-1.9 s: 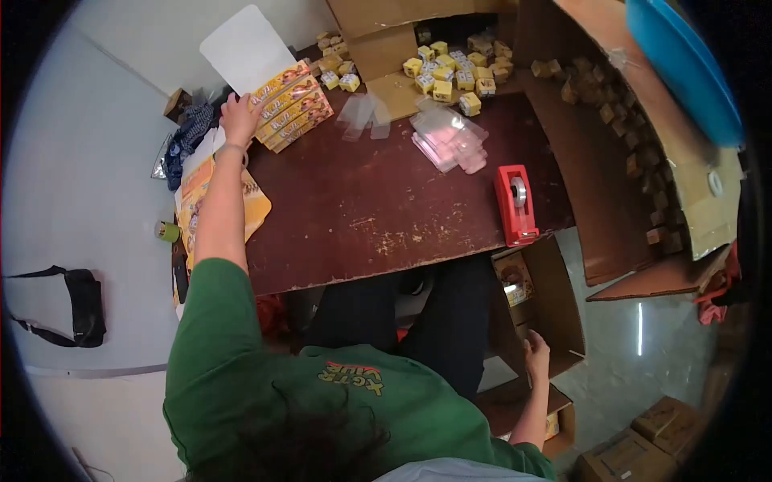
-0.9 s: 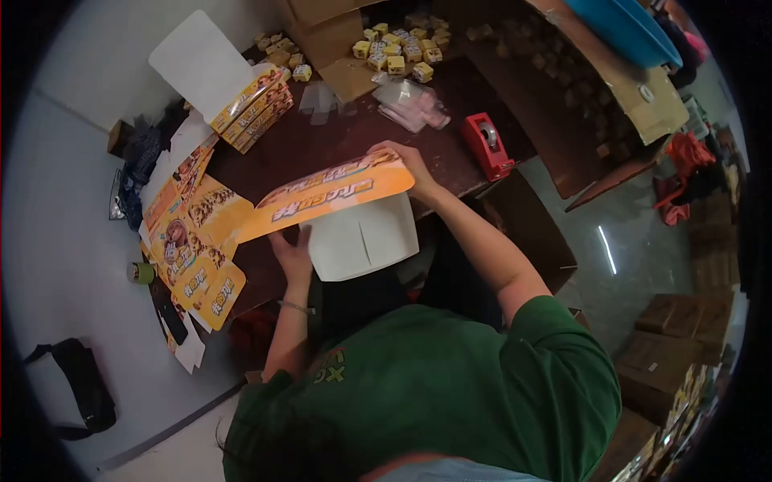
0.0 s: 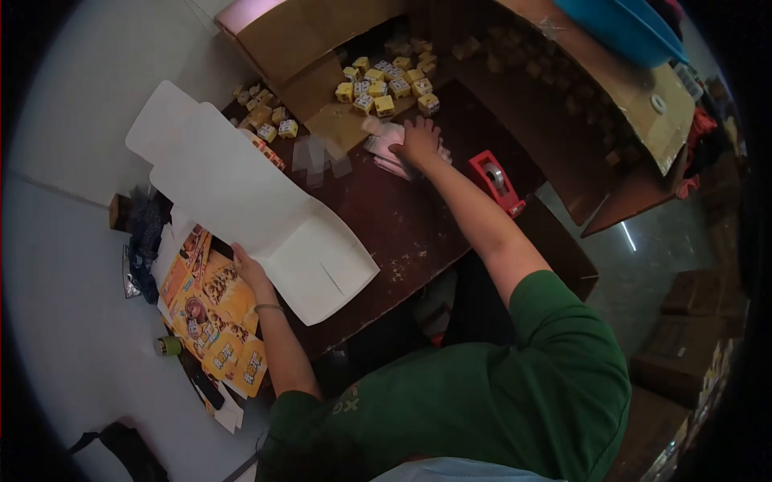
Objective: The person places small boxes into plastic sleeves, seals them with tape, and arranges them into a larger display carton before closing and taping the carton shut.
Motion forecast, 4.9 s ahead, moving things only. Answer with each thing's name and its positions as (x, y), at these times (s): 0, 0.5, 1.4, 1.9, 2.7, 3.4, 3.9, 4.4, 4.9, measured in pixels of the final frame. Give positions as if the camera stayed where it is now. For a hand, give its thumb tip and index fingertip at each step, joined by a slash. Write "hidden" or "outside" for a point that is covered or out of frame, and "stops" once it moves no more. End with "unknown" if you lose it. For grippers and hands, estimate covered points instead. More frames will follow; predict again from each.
orange display carton with white interior: (283, 229) (277, 241) (302, 216) (310, 217) stops
small bunch of flat clear sleeves: (320, 159) (315, 159) (383, 181) (393, 186) stops
clear plastic sleeve box: hidden hidden hidden (418, 162) (409, 311) (417, 344) (419, 348) (417, 341) (431, 317)
left hand: (231, 243)/(237, 241) (230, 255)/(243, 254) (280, 257)/(277, 250) (378, 268)/(370, 244) (415, 327)/(418, 299) (401, 335)/(417, 323) (420, 353)/(417, 327) (417, 337)/(410, 312) (419, 302)/(419, 278)
right hand: (393, 146)/(405, 121) (306, 190)/(299, 166) (389, 192)/(406, 169) (423, 175)/(423, 181) (422, 324)/(416, 309) (411, 337)/(403, 327) (415, 343)/(408, 336) (420, 332)/(410, 325) (430, 302)/(421, 287)

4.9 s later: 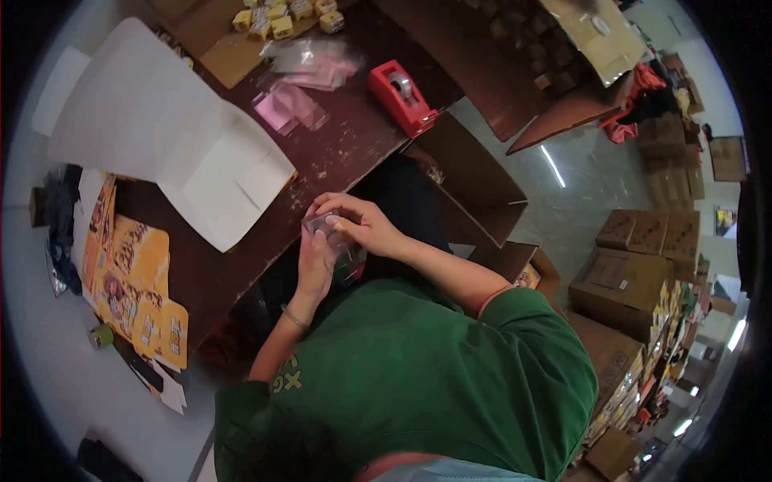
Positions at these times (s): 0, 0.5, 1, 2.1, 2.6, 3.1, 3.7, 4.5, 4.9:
clear plastic sleeve box: (335, 245) (359, 190) (354, 126) (351, 143) (346, 208) (338, 265) (335, 252) (311, 215) (312, 221)
small orange printed box: hidden hidden hidden outside (328, 128) (328, 211) (330, 231) (351, 208) (334, 217)
left hand: (320, 229)/(320, 203) (327, 174)/(344, 178) (325, 109)/(351, 110) (327, 116)/(346, 117) (307, 150)/(356, 154) (312, 215)/(355, 223) (337, 242)/(325, 211) (271, 199)/(292, 187) (265, 211)/(279, 196)
right hand: (331, 227)/(319, 210) (367, 99)/(360, 77) outside outside (354, 130)/(327, 99) (343, 205)/(316, 182) (350, 232)/(327, 207) (363, 222)/(346, 187) (345, 241)/(338, 195)

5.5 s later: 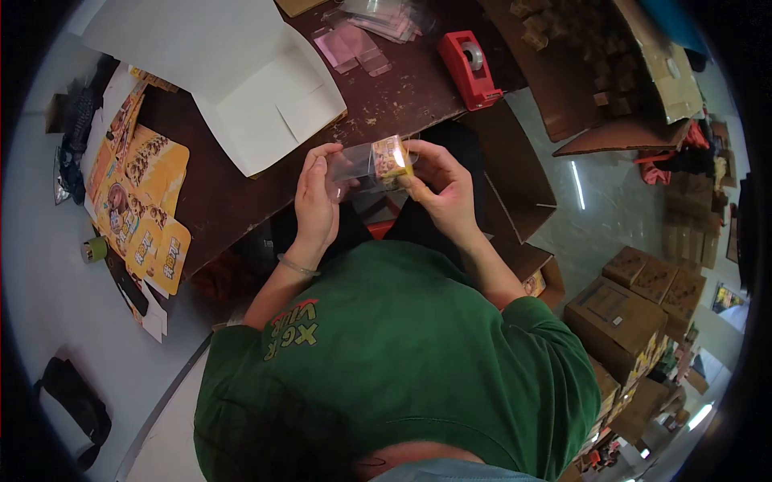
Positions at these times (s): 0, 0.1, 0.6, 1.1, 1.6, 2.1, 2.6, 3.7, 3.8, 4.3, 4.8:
clear plastic sleeve box: (367, 166) (365, 168) (357, 169) (357, 176) (360, 170) (367, 181) (365, 139) (361, 132) (360, 132) (359, 133) (359, 140)
small orange printed box: (391, 159) (387, 160) (380, 168) (379, 176) (369, 170) (342, 191) (364, 139) (361, 132) (360, 132) (359, 133) hidden
small yellow and white box: hidden hidden hidden hidden hidden hidden outside (399, 99) (404, 104) (397, 97) (360, 134)
left hand: (319, 158)/(338, 146) (315, 159)/(335, 147) (306, 161)/(325, 150) (303, 163)/(320, 153) (313, 163)/(330, 154) (318, 164)/(348, 151) (371, 150)/(350, 121) stops
right hand: (398, 183)/(402, 148) (398, 183)/(403, 148) (390, 199)/(393, 147) (386, 203)/(388, 153) (385, 197)/(382, 172) (382, 212)/(360, 201) outside (401, 106)/(399, 91) (403, 111)/(403, 96) (390, 115)/(391, 81) (369, 122)/(363, 94)

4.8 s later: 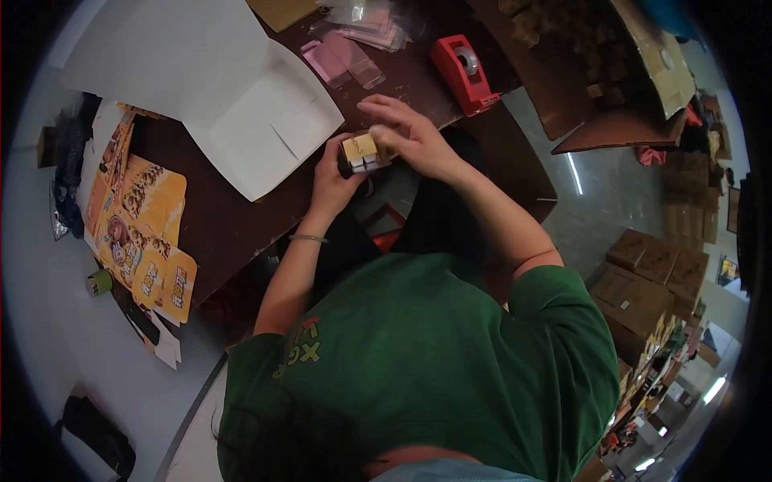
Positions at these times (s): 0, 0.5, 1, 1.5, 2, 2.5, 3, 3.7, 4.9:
clear plastic sleeve box: (359, 157) (362, 151) (366, 150) (362, 163) (393, 130) (476, 97) (476, 99) (458, 127) (475, 102)
small yellow and white box: (361, 152) (362, 150) (363, 148) (362, 161) (421, 126) (478, 96) (479, 98) (446, 123) (476, 101)
left hand: (370, 168)/(352, 135) (362, 140)/(364, 121) (357, 145)/(359, 132) (372, 174)/(361, 138) (391, 130)/(376, 92) (468, 104)/(471, 83) (465, 103)/(470, 83) (408, 101)/(427, 93) (459, 96)/(464, 85)
right hand: (370, 141)/(361, 112) (392, 130)/(379, 119) (362, 150)/(351, 136) (354, 151)/(359, 130) (402, 149)/(380, 114) (483, 91)/(481, 93) (480, 119)/(476, 121) (443, 133)/(448, 116) (467, 115)/(476, 101)

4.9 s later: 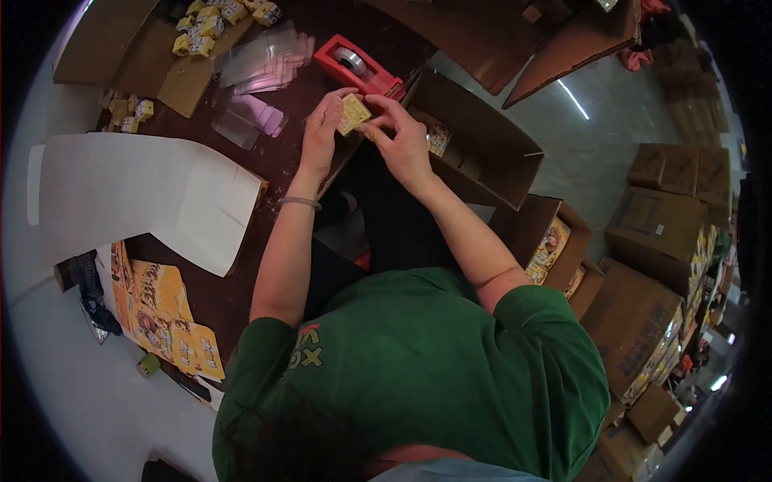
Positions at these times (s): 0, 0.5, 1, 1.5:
clear plastic sleeve box: (352, 114) (260, 198) (152, 238) (153, 236)
small yellow and white box: (352, 113) (246, 192) (150, 237) (150, 235)
left hand: (350, 106)/(354, 90) (243, 190)/(267, 171) (238, 264)/(232, 261) (236, 254)/(223, 244)
right hand: (361, 125)/(368, 104) (315, 206)/(280, 191) (170, 214)/(155, 207) (235, 47)/(242, 37)

